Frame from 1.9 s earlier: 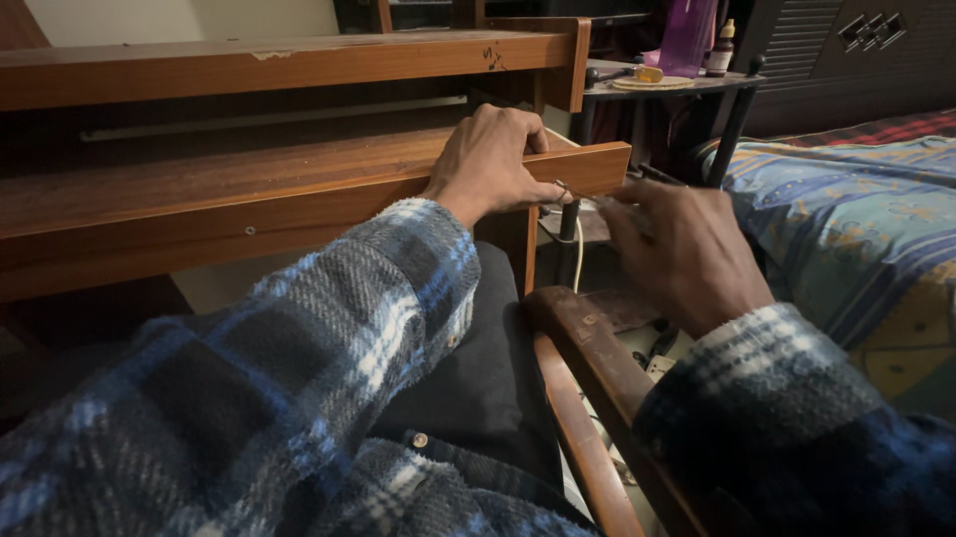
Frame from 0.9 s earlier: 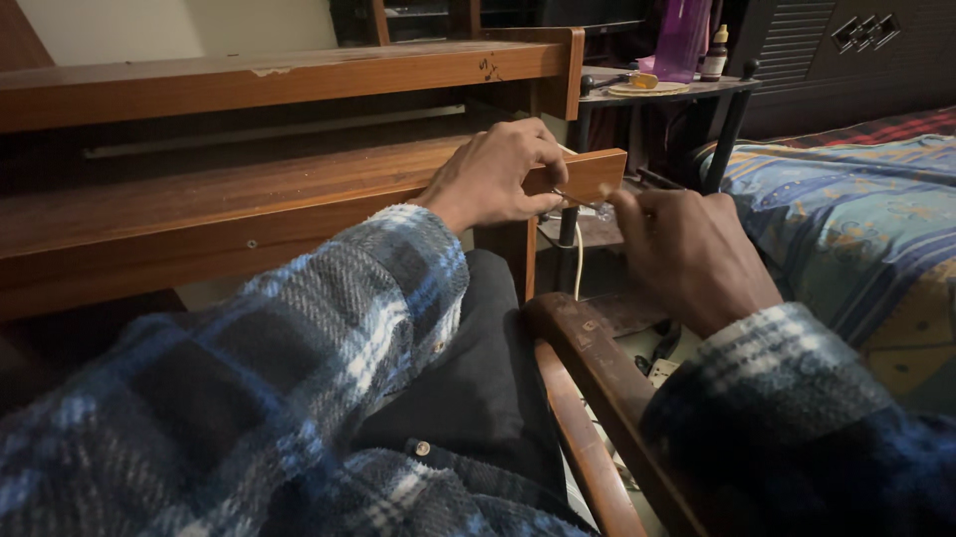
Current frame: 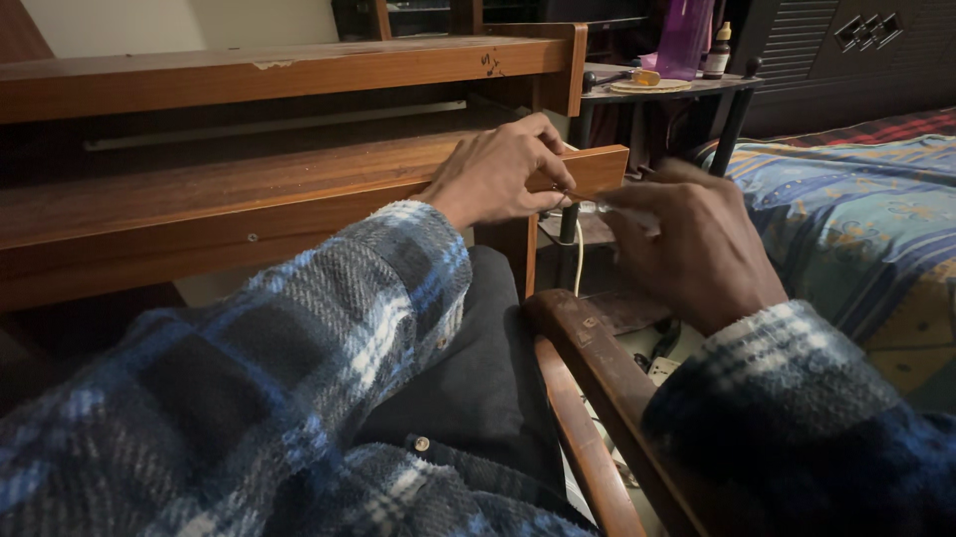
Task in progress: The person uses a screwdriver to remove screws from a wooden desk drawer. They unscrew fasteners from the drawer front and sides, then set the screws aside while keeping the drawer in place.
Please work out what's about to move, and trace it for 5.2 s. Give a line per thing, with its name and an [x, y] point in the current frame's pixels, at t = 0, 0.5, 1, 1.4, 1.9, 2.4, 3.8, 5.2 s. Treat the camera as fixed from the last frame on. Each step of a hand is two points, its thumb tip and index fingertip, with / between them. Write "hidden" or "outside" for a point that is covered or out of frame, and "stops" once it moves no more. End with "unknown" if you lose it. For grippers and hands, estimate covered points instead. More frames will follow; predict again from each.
clear-handled screwdriver: [621, 213] [603, 204] [588, 206] [594, 208] [616, 213] [656, 205] [616, 231] [612, 239]
left hand: [559, 210]/[562, 195] [561, 208]/[560, 195] [556, 210]/[564, 196] [557, 204]/[564, 194] [559, 205]/[560, 194] [560, 198]/[558, 188] [563, 218]/[553, 224] [575, 203]/[571, 205]
right hand: [621, 210]/[610, 196] [616, 203]/[620, 217] [602, 212]/[611, 236] [610, 217]/[622, 227] [601, 222]/[583, 198] [640, 233]/[632, 205] [597, 241]/[605, 186] [606, 266]/[604, 240]

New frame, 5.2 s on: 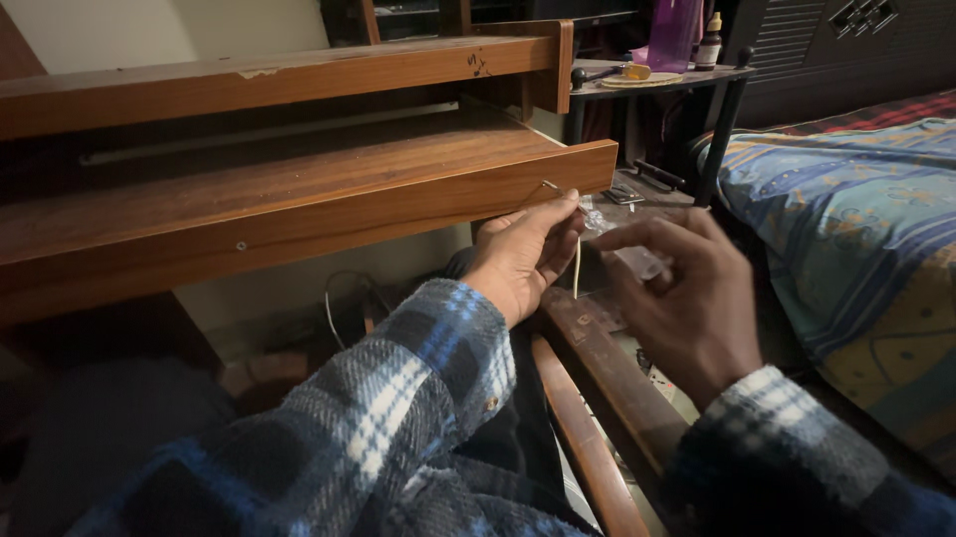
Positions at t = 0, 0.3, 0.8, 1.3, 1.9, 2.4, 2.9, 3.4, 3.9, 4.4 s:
clear-handled screwdriver: [609, 237] [603, 239] [600, 233] [606, 243] [601, 257] [585, 259] [580, 267] [592, 253] [566, 211] [275, 301]
metal screw: [548, 185] [550, 185] [549, 188] [551, 191] [555, 186] [525, 176] [497, 167] [472, 159] hidden hidden
left hand: [571, 201]/[568, 204] [571, 203]/[569, 203] [580, 202]/[574, 202] [569, 199]/[572, 205] [559, 191]/[570, 203] [455, 48]/[451, 47] [458, 126]/[447, 118] [473, 130]/[467, 118] [140, 219]/[143, 239] [158, 301]/[213, 279]
right hand: [603, 264]/[601, 238] [614, 236]/[609, 229] [604, 271]/[582, 252] [605, 262]/[601, 223] [601, 300]/[583, 275] [585, 306]/[562, 277] [581, 312]/[561, 284] [583, 307]/[571, 268] [578, 239]/[565, 224] [268, 321]/[270, 326]

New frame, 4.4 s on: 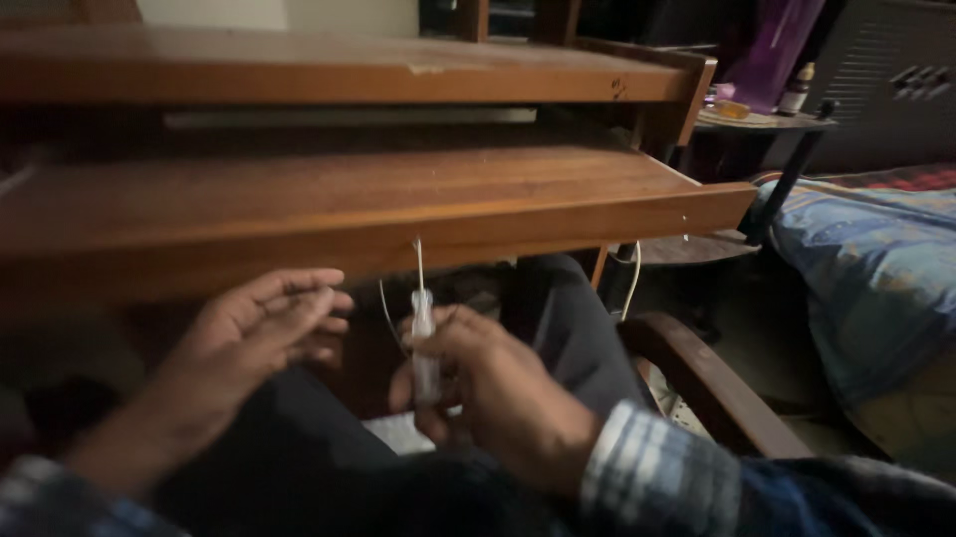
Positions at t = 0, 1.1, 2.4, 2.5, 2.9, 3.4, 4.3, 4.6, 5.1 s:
clear-handled screwdriver: [423, 321] [414, 332] [420, 311] [413, 300] [409, 283] [416, 302] [424, 293] [419, 268] [419, 277]
metal screw: [417, 243] [417, 243] [417, 243] [417, 243] [384, 268] [387, 266] [394, 264] stops
left hand: [306, 311]/[336, 296] [411, 290]/[403, 251] [357, 275]/[363, 293] [317, 256]/[280, 241] [300, 226]/[298, 250] [306, 228]/[305, 244] [301, 232]/[300, 247] [304, 227]/[305, 250] [306, 231]/[307, 241]
right hand: [421, 337]/[411, 341] [415, 340]/[392, 348] [424, 294]/[390, 318] [421, 286]/[396, 316] [413, 282]/[437, 333] [414, 272]/[382, 332] [433, 265]/[408, 295] [430, 292]/[446, 305] [422, 257]/[416, 270]

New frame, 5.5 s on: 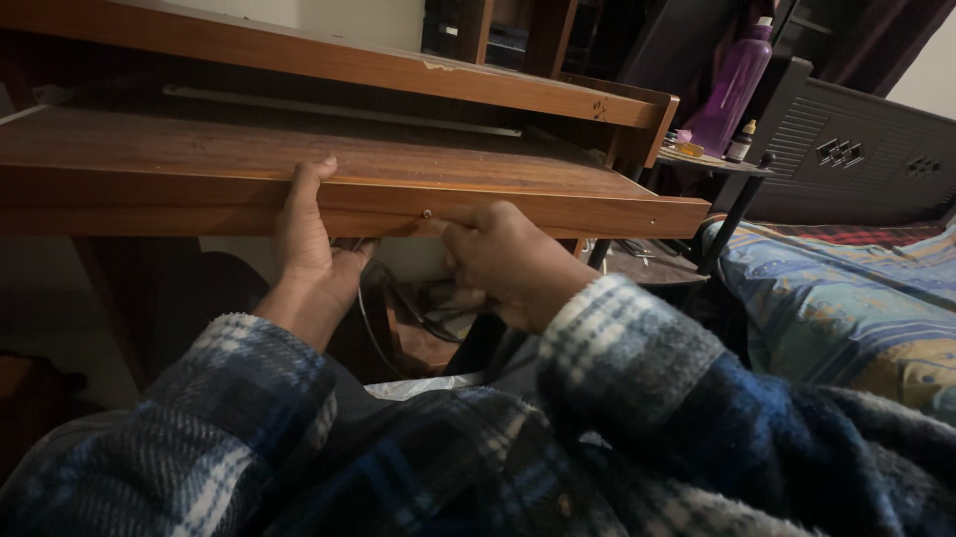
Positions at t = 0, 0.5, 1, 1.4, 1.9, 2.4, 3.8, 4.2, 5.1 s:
clear-handled screwdriver: [441, 227] [465, 244] [448, 247] [436, 227] [459, 254] [443, 233] [432, 259] [429, 242] [446, 261]
right hand: [440, 233]/[434, 228] [460, 219]/[438, 219] [441, 229]/[430, 217] [434, 235]/[431, 220] [454, 227]/[429, 243] [441, 213]/[429, 219] [443, 242]/[426, 229] [435, 242]/[427, 229] [451, 225]/[440, 227]

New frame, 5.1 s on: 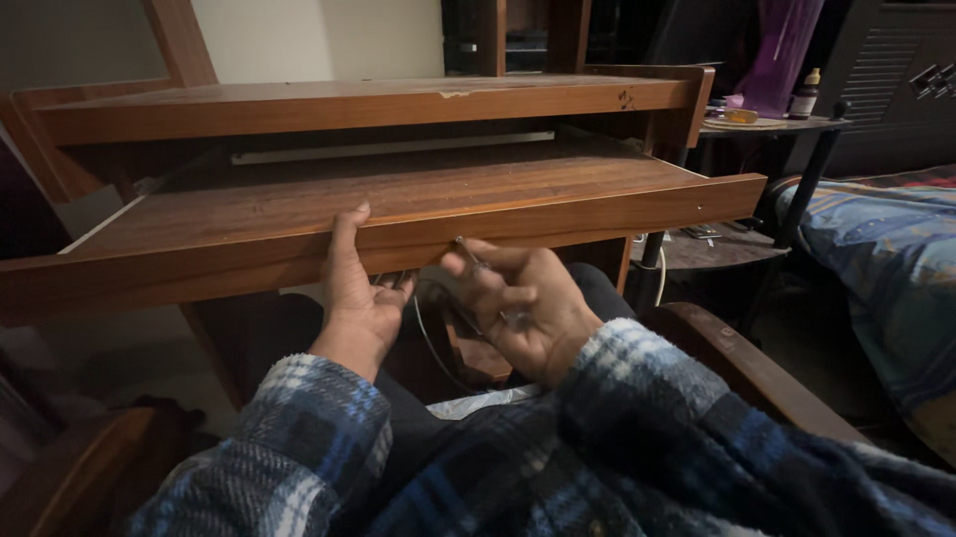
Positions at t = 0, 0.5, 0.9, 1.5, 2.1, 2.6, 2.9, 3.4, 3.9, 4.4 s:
clear-handled screwdriver: [485, 279] [467, 259] [468, 252] [488, 274] [491, 292] [486, 282] [512, 327] [498, 294] [503, 307] [500, 313]
metal screw: [459, 240] [460, 238] [459, 240] [461, 243] [473, 262] [472, 258] [478, 270] [474, 266] [472, 259] [469, 255]
left hand: [364, 212]/[358, 233] [364, 210]/[356, 236] [362, 211]/[356, 230] [366, 214]/[360, 239] [381, 249]/[382, 278] [376, 240]/[379, 261] [384, 241]/[394, 255] [384, 240]/[390, 262] [383, 242]/[385, 263] [460, 261]/[497, 291]
right hand: [485, 243]/[474, 247] [470, 250]/[460, 247] [477, 268]/[470, 265] [475, 240]/[463, 260] [506, 288]/[489, 273] [497, 302]/[483, 277] [527, 308]/[497, 300] [505, 298]/[485, 282] [512, 291]/[462, 291] [489, 271]/[468, 294]

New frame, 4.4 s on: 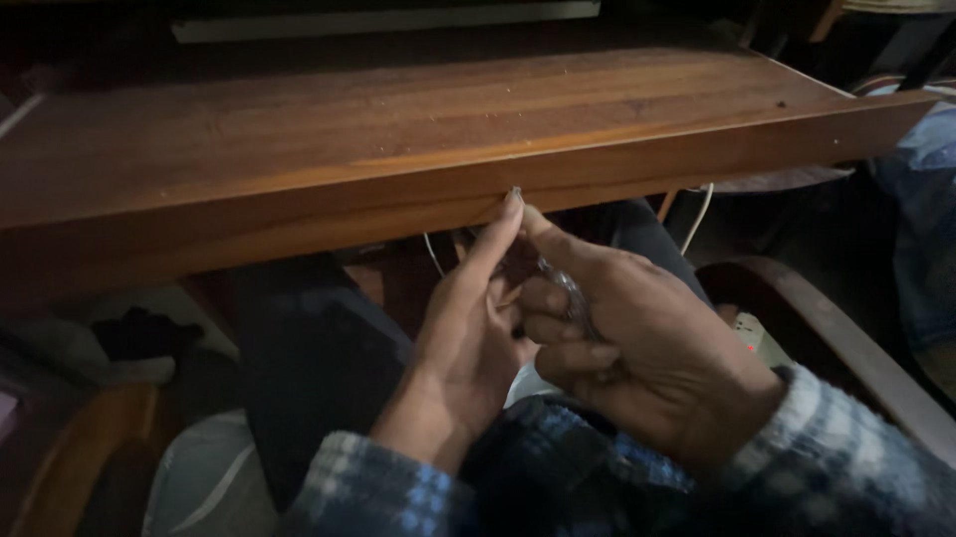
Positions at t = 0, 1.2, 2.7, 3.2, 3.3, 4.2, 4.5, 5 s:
clear-handled screwdriver: [559, 283] [570, 297] [563, 304] [562, 291] [568, 295] [542, 293] [535, 295] [534, 290]
metal screw: [515, 191] [507, 196] [513, 214] [512, 207] [510, 197] [508, 200] [511, 190] [509, 190]
left hand: [507, 206]/[546, 241] [523, 202]/[540, 211] [534, 217]/[532, 218] [533, 215]/[546, 221] [535, 214]/[547, 223] [520, 206]/[536, 213] [520, 201]/[535, 196] [508, 201]/[524, 194]
right hand: [544, 217]/[511, 252] [619, 306]/[565, 322] [625, 308]/[547, 333] [594, 292]/[538, 314] [611, 279]/[535, 315] [582, 306]/[506, 308] [548, 305]/[511, 322] [578, 305]/[527, 323]

